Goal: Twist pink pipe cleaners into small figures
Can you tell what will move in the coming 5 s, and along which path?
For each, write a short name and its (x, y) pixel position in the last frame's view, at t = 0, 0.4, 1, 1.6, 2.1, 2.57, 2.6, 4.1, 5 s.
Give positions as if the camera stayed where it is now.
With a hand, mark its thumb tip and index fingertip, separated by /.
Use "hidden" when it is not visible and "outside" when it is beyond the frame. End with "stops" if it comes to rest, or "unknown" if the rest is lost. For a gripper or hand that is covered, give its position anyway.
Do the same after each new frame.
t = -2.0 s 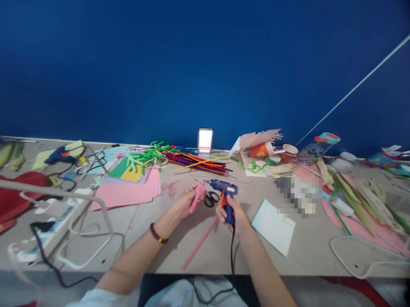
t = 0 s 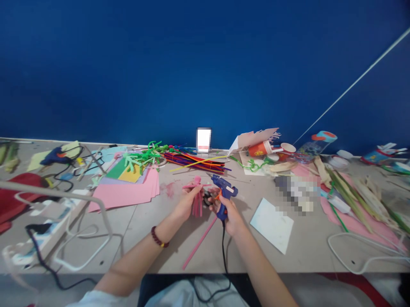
blue hot glue gun: (225, 191) (221, 191) (218, 191) (216, 192) (215, 192) (215, 192) (215, 192) (220, 192) (249, 200)
pink pipe cleaner figure: (197, 196) (188, 186) (194, 185) (192, 186) stops
left hand: (203, 185)/(201, 188) (198, 183)/(194, 186) (201, 181)/(200, 187) (201, 182)/(197, 188) (198, 181)/(195, 185) (196, 180)/(193, 184) (196, 180)/(193, 184) stops
right hand: (219, 196)/(215, 190) (219, 196)/(213, 197) (218, 197)/(211, 198) (214, 198)/(208, 199) (212, 198)/(207, 200) (211, 198)/(207, 200) (211, 198)/(207, 200) (220, 194)/(214, 199) (251, 199)/(241, 205)

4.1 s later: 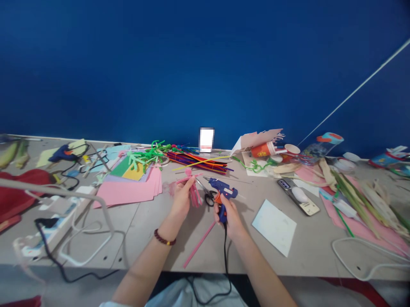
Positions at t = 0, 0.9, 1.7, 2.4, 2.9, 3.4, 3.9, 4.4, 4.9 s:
blue hot glue gun: (222, 192) (252, 201) (281, 214) stops
pink pipe cleaner figure: (192, 186) (192, 186) (198, 187) (207, 198) (201, 189) (203, 190) (206, 192) (209, 197) (210, 195)
long pink pipe cleaner: (204, 236) (204, 236) (204, 236) (204, 236) (219, 241) (231, 249) (242, 241) (235, 242) (235, 242)
left hand: (195, 178)/(195, 181) (195, 178)/(195, 180) (203, 184)/(201, 185) (207, 196)/(208, 194) (205, 189)/(205, 191) (207, 190)/(207, 193) (207, 192)/(208, 190) (209, 196)/(212, 193) (209, 195)/(210, 193)
right hand: (222, 194)/(216, 199) (254, 200)/(243, 206) (285, 214)/(285, 227) (226, 196)/(231, 201) (230, 198)/(229, 198) (231, 193)/(230, 195) (224, 189)/(225, 191) (221, 190)/(223, 194) (218, 191)/(220, 195)

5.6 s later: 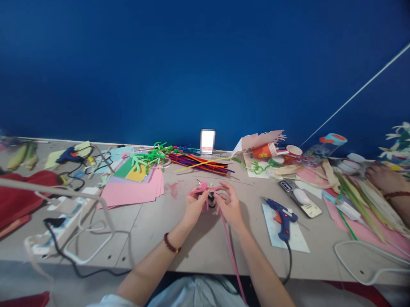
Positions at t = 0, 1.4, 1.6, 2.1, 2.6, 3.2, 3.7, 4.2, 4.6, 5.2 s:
pink pipe cleaner figure: (204, 191) (207, 190) (208, 190) (211, 191) (207, 202) (206, 204) (205, 203) (205, 203) (206, 203) (211, 197)
long pink pipe cleaner: (230, 249) (213, 246) (216, 247) (226, 245) (233, 248) (237, 249) stops
left hand: (210, 189)/(208, 192) (214, 192)/(212, 193) (214, 192)/(212, 192) (210, 193)/(212, 189) (209, 192)/(213, 200) (213, 196)/(211, 198) (212, 195)/(211, 197) (213, 195)/(211, 198) (213, 194)/(212, 198) (212, 191)/(214, 192)
right hand: (215, 194)/(220, 184) (215, 196)/(217, 190) (216, 194)/(219, 187) (220, 192)/(221, 192) (218, 197)/(218, 197) (214, 198)/(213, 195) (214, 197)/(214, 195) (215, 196)/(212, 194) (216, 196)/(214, 195) (218, 193)/(218, 192)

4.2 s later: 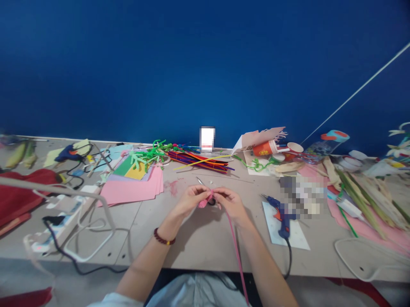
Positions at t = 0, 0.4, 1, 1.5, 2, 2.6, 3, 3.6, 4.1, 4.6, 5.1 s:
pink pipe cleaner figure: (205, 201) (206, 201) (211, 195) (212, 196) (213, 196) (214, 198) (214, 198) (217, 203) stops
left hand: (213, 193)/(211, 196) (212, 192)/(212, 196) (211, 189)/(213, 190) (211, 194)/(214, 191) (210, 194)/(214, 192) (209, 193)/(213, 191) (207, 192)/(211, 191) (212, 194)/(213, 195) (210, 194)/(212, 194) (206, 187)/(204, 187) (212, 190)/(209, 187)

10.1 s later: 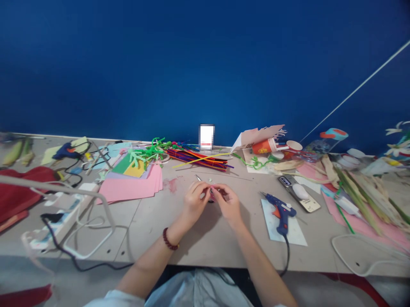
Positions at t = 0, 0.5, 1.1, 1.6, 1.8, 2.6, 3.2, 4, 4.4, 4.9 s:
pink pipe cleaner figure: (213, 194) (217, 199) (217, 210) (214, 202) (212, 197) (217, 201) (215, 203) (220, 200) (217, 191) (198, 182)
long pink pipe cleaner: hidden (249, 267) (250, 225) (250, 197) (253, 210) (256, 208) (224, 189) (225, 184) (222, 163) (192, 144)
left hand: (209, 189)/(212, 188) (213, 190)/(214, 192) (216, 198)/(221, 200) (211, 190)/(212, 190) (211, 186)/(210, 188) (211, 187)/(211, 182) (210, 187)/(211, 190) (211, 187)/(214, 186) (206, 183)/(205, 180) (190, 180)/(188, 174)
right hand: (214, 190)/(212, 188) (217, 189)/(217, 190) (222, 188)/(222, 193) (214, 189)/(210, 190) (215, 190)/(210, 190) (223, 186)/(218, 186) (220, 186)/(215, 186) (222, 183)/(216, 184) (224, 171)/(218, 170) (219, 182)/(211, 177)

